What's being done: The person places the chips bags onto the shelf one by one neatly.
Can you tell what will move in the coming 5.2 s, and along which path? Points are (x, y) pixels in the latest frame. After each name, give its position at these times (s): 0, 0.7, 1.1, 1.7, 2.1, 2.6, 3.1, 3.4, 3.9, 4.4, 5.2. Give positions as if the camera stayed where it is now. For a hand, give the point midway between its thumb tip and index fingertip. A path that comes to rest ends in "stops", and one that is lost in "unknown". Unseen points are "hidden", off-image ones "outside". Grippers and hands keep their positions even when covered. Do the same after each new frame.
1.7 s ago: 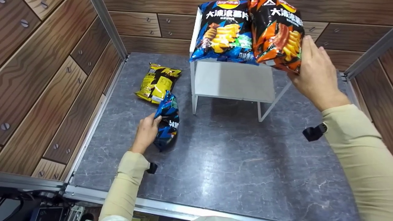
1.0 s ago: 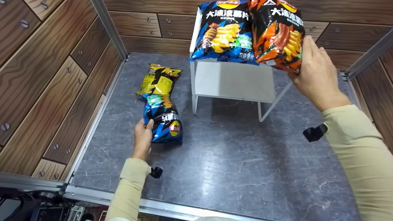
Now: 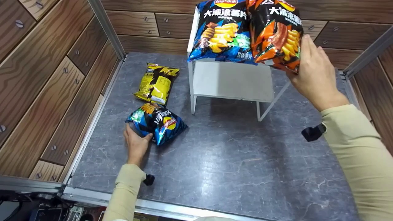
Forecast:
blue and black chips bag: (156, 123) (154, 126) (161, 132) (168, 131) (172, 132) (174, 131) (173, 131) (173, 130) (180, 132) (199, 127) (224, 114)
left hand: (146, 130) (154, 129) (160, 138) (173, 146) (178, 146) (184, 146) (179, 137) (176, 134) (179, 134) (195, 128) (220, 115)

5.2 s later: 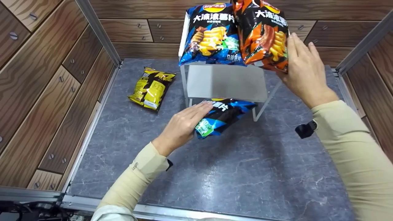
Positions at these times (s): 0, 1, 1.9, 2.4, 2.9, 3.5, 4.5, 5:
blue and black chips bag: (217, 115) (236, 90) (244, 83) stops
left hand: (213, 117) (238, 91) (258, 91) (258, 89) (267, 91) (262, 90) (221, 105) (189, 101)

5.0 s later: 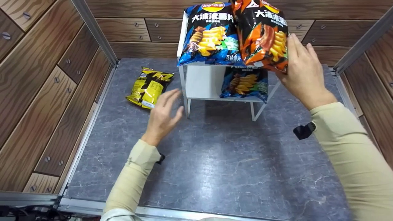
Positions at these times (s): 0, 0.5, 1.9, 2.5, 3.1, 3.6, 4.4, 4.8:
yellow and black chips bag: (150, 88) (150, 88) (150, 88) (153, 94) (155, 100) (158, 104) (166, 105) (164, 105)
left hand: (188, 102) (166, 95) (163, 103) (165, 107) (167, 112) (166, 117) (162, 115) (159, 113)

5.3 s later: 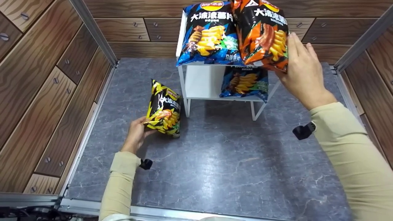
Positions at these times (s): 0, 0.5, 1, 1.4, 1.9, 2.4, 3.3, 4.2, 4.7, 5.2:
yellow and black chips bag: (164, 110) (162, 113) (162, 114) (161, 113) (159, 116) (159, 116) (157, 119) (153, 125) (165, 126) (183, 123)
left hand: (159, 122) (151, 124) (162, 111) (183, 120) (183, 128) (176, 126) (170, 124) (157, 128) (167, 130) (179, 126)

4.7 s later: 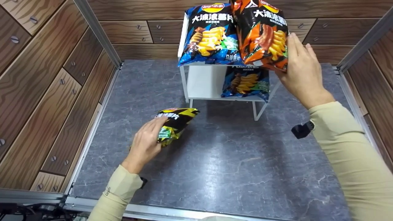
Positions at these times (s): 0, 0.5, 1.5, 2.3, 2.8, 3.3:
yellow and black chips bag: (167, 126) (185, 122) (207, 97) (204, 83) (205, 81) (208, 82)
left hand: (169, 129) (181, 125) (200, 102) (213, 81) (220, 76) (226, 86)

